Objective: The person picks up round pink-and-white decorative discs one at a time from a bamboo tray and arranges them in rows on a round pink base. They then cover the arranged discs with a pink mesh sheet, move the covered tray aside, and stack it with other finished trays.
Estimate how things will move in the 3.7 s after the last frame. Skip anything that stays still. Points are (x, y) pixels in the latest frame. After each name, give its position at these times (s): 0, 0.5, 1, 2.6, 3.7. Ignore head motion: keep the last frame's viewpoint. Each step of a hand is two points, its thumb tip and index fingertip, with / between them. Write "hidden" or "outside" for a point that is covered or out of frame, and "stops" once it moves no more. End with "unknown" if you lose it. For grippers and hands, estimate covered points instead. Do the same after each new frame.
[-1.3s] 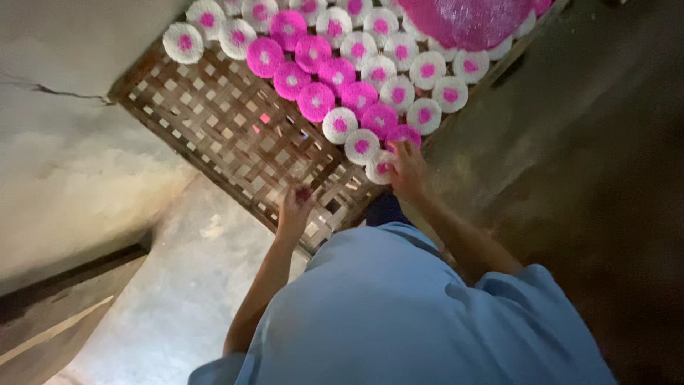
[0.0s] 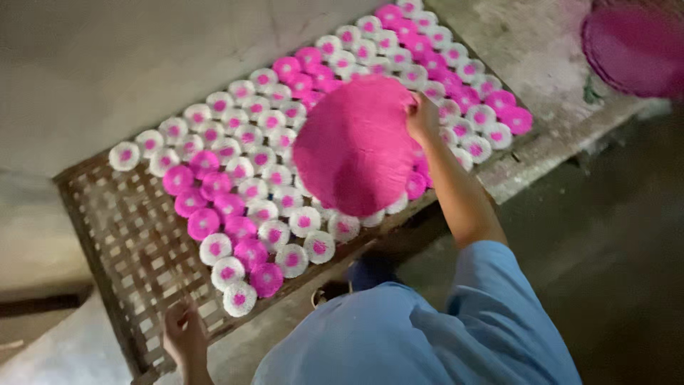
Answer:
round pink mesh sheet: (356, 144) (524, 27) (642, 24) outside (472, 19)
round pink mesh sheet: (638, 51) (638, 51) hidden outside hidden
left hand: (192, 305)/(185, 304) (244, 268)/(238, 266) (301, 236)/(299, 232) (315, 248)/(309, 248) (293, 247)/(299, 248)
right hand: (406, 100)/(406, 93) outside (653, 83)/(653, 87) outside (367, 222)/(349, 215)

